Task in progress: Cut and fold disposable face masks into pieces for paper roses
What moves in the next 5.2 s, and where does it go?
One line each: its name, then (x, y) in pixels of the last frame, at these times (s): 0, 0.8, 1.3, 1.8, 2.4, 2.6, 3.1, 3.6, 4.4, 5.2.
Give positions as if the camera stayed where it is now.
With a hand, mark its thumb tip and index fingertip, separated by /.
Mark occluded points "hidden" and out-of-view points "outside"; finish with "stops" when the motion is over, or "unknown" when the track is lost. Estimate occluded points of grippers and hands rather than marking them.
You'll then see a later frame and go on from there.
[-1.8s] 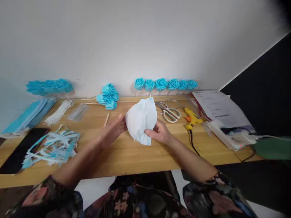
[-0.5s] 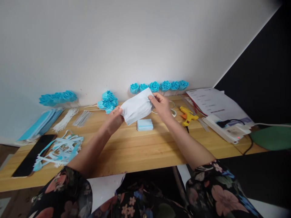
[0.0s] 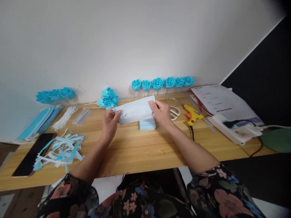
pale blue pleated face mask: (135, 111) (137, 107) (137, 108) (136, 106) (137, 126) (134, 123) (133, 120) (135, 121) (136, 122) (134, 112)
left hand: (122, 111)/(119, 113) (122, 111)/(120, 116) (116, 107)/(122, 112) (126, 113)/(127, 111) (133, 120)/(135, 121) (132, 117)/(133, 118) (124, 112)/(127, 114) (126, 113)/(128, 115) (130, 117)/(130, 118) (129, 115)/(130, 109)
right hand: (149, 101)/(157, 110) (154, 99)/(160, 109) (152, 101)/(157, 109) (155, 98)/(145, 100) (138, 117)/(137, 113) (139, 113)/(136, 113) (142, 110)/(143, 115) (139, 113)/(139, 116) (141, 109)/(143, 114) (141, 109)/(141, 113)

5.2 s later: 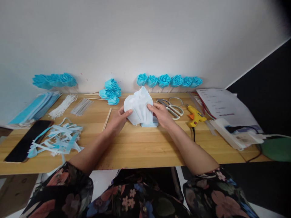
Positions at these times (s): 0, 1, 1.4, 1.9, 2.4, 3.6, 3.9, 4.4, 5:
pale blue pleated face mask: (139, 107) (138, 105) (135, 108) (141, 125) (140, 108) (142, 106) (142, 106) (142, 103) (145, 106)
left hand: (133, 110)/(135, 103) (135, 112)/(134, 104) (131, 115)/(132, 101) (135, 130)/(135, 130) (128, 104)/(133, 103) (131, 110)/(130, 102) (130, 109)/(131, 103) (132, 110)/(131, 101) (140, 117)/(137, 109)
right hand: (147, 105)/(146, 109) (145, 107)/(145, 112) (150, 104)/(147, 113) (150, 112)/(145, 113) (153, 100)/(154, 104) (162, 96)/(164, 105) (163, 94)/(165, 104) (167, 93)/(151, 95) (149, 105)/(149, 98)

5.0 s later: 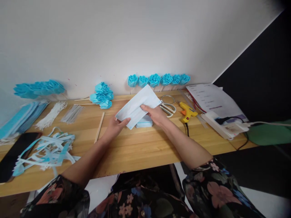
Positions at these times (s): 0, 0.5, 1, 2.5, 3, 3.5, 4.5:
pale blue pleated face mask: (138, 107) (131, 106) (132, 109) (140, 106) (142, 105) (141, 103) (143, 105)
left hand: (133, 119)/(130, 110) (121, 111)/(119, 103) (121, 113)/(121, 106) (133, 117)/(133, 121) (133, 117)/(129, 125) (131, 116)/(131, 123) (134, 118)/(132, 127)
right hand: (141, 105)/(141, 98) (147, 98)/(145, 101) (144, 102)/(144, 104) (135, 111)/(136, 107) (150, 97)/(150, 95) (142, 104)/(140, 102) (150, 97)/(151, 94)

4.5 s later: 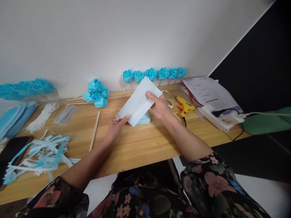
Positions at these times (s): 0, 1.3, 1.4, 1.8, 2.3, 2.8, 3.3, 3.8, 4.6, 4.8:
pale blue pleated face mask: (140, 101) (137, 98) (138, 98) (138, 100) (133, 98) (135, 100) (137, 99) (127, 103) (128, 105) (129, 105)
left hand: (130, 116)/(129, 125) (132, 116)/(129, 125) (132, 117)/(129, 126) (131, 116)/(129, 125) (131, 115)/(127, 121) (131, 117)/(128, 122) (130, 118)/(128, 123) (110, 104)/(113, 104) (108, 102)/(110, 112) (112, 104)/(113, 108)
right hand: (146, 92)/(147, 90) (138, 99)/(139, 99) (142, 96)/(142, 95) (151, 88)/(149, 87) (129, 114)/(128, 115) (134, 104)/(135, 104) (150, 89)/(150, 89) (142, 96)/(143, 95) (144, 93)/(151, 102) (144, 94)/(151, 102)

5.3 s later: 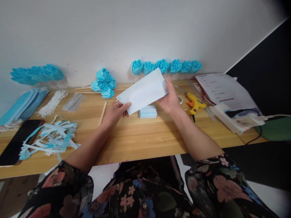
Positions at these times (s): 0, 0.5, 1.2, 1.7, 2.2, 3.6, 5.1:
pale blue pleated face mask: (143, 91) (149, 92) (137, 97) (148, 88) (150, 89) (148, 92) (150, 94)
left hand: (133, 103)/(128, 110) (136, 106)/(134, 111) (137, 108)/(133, 114) (138, 110)/(134, 117) (139, 110)/(135, 114) (135, 108)/(132, 113) (137, 110)/(133, 113)
right hand: (167, 76)/(154, 81) (140, 97)/(141, 100) (139, 100)/(139, 101) (155, 84)/(152, 83) (166, 77)/(160, 76) (161, 79)/(159, 79) (160, 79)/(158, 80)

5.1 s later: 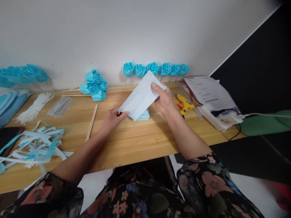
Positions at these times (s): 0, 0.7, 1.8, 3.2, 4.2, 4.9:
pale blue pleated face mask: (141, 96) (126, 109) (128, 117) (128, 118) (131, 116) (128, 110)
left hand: (130, 112)/(126, 116) (108, 96)/(107, 100) (126, 108)/(127, 111) (122, 104)/(127, 112) (124, 106)/(128, 111) (117, 101)/(119, 109)
right hand: (151, 82)/(149, 82) (147, 105)/(131, 100) (131, 104)/(136, 109) (132, 100)/(139, 108) (133, 100)/(134, 107) (135, 97)/(140, 105)

